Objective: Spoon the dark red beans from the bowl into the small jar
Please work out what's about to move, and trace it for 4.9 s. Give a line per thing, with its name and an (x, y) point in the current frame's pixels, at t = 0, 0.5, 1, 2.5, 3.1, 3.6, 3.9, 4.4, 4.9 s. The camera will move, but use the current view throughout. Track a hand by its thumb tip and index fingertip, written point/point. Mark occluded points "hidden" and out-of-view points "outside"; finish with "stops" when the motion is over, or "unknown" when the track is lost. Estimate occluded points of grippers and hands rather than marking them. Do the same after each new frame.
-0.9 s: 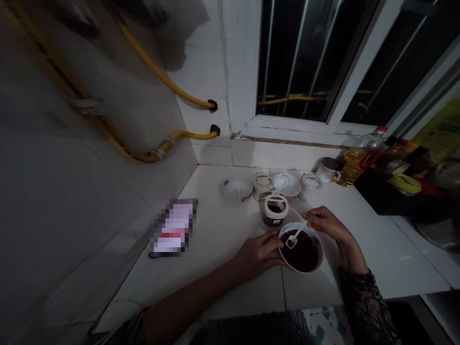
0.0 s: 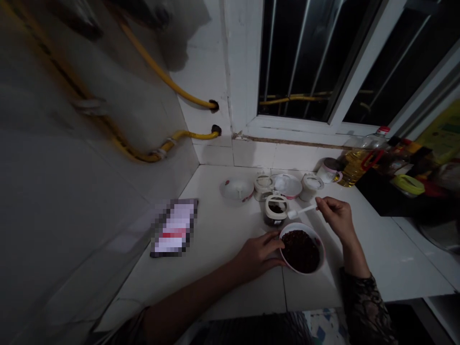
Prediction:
small white plastic spoon: (302, 211) (299, 240) (298, 239) (302, 225) (290, 203) (294, 241) (293, 243) (295, 244) (299, 238)
right hand: (314, 201)/(317, 213) (299, 225)/(313, 235) (299, 225)/(310, 237) (307, 208)/(316, 221) (299, 200)/(300, 208) (297, 224)/(309, 233) (295, 226)/(306, 237) (296, 229)/(307, 241) (303, 220)/(315, 232)

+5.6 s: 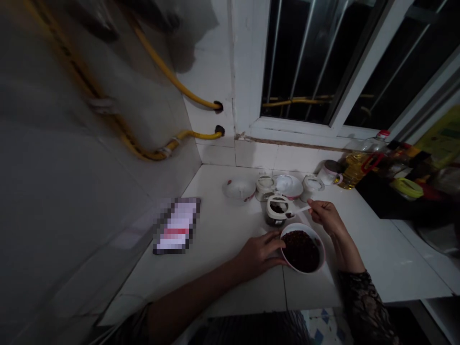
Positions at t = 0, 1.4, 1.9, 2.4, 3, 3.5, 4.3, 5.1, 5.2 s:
small white plastic spoon: (298, 211) (297, 242) (302, 236) (299, 224) (292, 203) (295, 237) (298, 242) (300, 231) (300, 222)
right hand: (307, 200)/(311, 214) (297, 225)/(308, 238) (304, 216)/(315, 230) (305, 207)/(312, 221) (302, 201)/(303, 208) (300, 222)/(314, 233) (301, 224)/(312, 236) (306, 212)/(314, 226) (307, 205)/(313, 220)

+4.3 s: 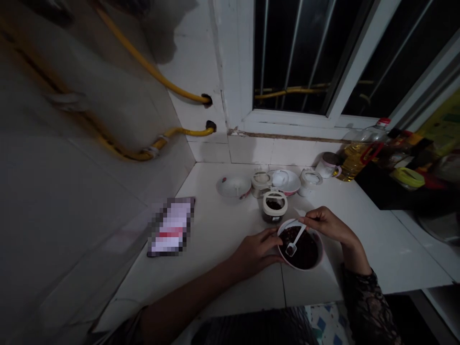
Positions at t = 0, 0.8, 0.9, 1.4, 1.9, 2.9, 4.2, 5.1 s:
small white plastic spoon: (296, 239) (298, 228) (297, 218) (287, 199) (298, 240) (301, 236) (290, 196) (298, 238)
right hand: (299, 220)/(310, 232) (303, 207)/(313, 221) (304, 200)/(311, 215) (295, 200)/(299, 209) (297, 224)/(312, 234) (301, 216)/(314, 228) (300, 191)/(301, 203) (295, 225)/(306, 236)

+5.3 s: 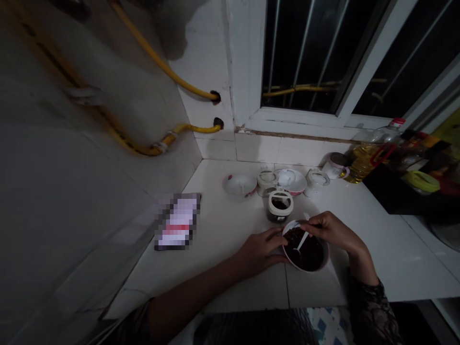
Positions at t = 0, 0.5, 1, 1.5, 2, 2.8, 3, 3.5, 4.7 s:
small white plastic spoon: (302, 241) (306, 235) (305, 233) (304, 230) (297, 198) (297, 236) (298, 238) (303, 235) (298, 196)
right hand: (302, 227)/(314, 239) (310, 217)/(323, 230) (309, 214)/(320, 227) (310, 210)/(320, 224) (308, 194)/(307, 204) (298, 222)/(311, 234) (300, 222)/(312, 234) (306, 218)/(318, 230) (311, 189)/(311, 203)

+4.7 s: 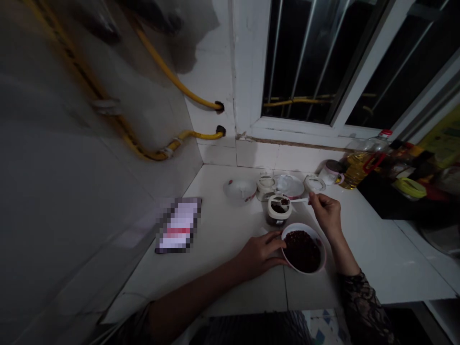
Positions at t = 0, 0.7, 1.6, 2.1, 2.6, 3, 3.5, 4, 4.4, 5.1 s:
small white plastic spoon: (296, 200) (303, 241) (304, 239) (302, 237) (300, 215) (291, 202) (305, 235) (302, 242) (303, 240) (296, 209)
right hand: (308, 194)/(308, 207) (303, 227)/(317, 236) (305, 221)/(317, 232) (304, 218)/(316, 230) (308, 202)/(313, 215) (298, 202)/(300, 209) (306, 220)/(321, 231) (303, 227)/(314, 238) (304, 220)/(315, 232) (307, 198)/(310, 212)

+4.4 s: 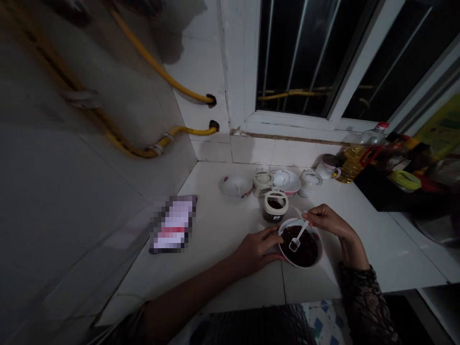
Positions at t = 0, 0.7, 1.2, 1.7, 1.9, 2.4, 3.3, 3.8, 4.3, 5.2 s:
small white plastic spoon: (300, 235) (293, 204) (288, 200) (292, 234) (296, 235) (298, 236) (295, 204) (291, 201) (296, 239) (297, 239)
right hand: (301, 215)/(312, 227) (304, 193)/(307, 207) (299, 198)/(300, 206) (294, 220)/(304, 231) (296, 221)/(307, 232) (300, 218)/(310, 229) (305, 192)/(308, 207) (302, 196)/(303, 206) (295, 224)/(308, 235) (296, 224)/(309, 234)

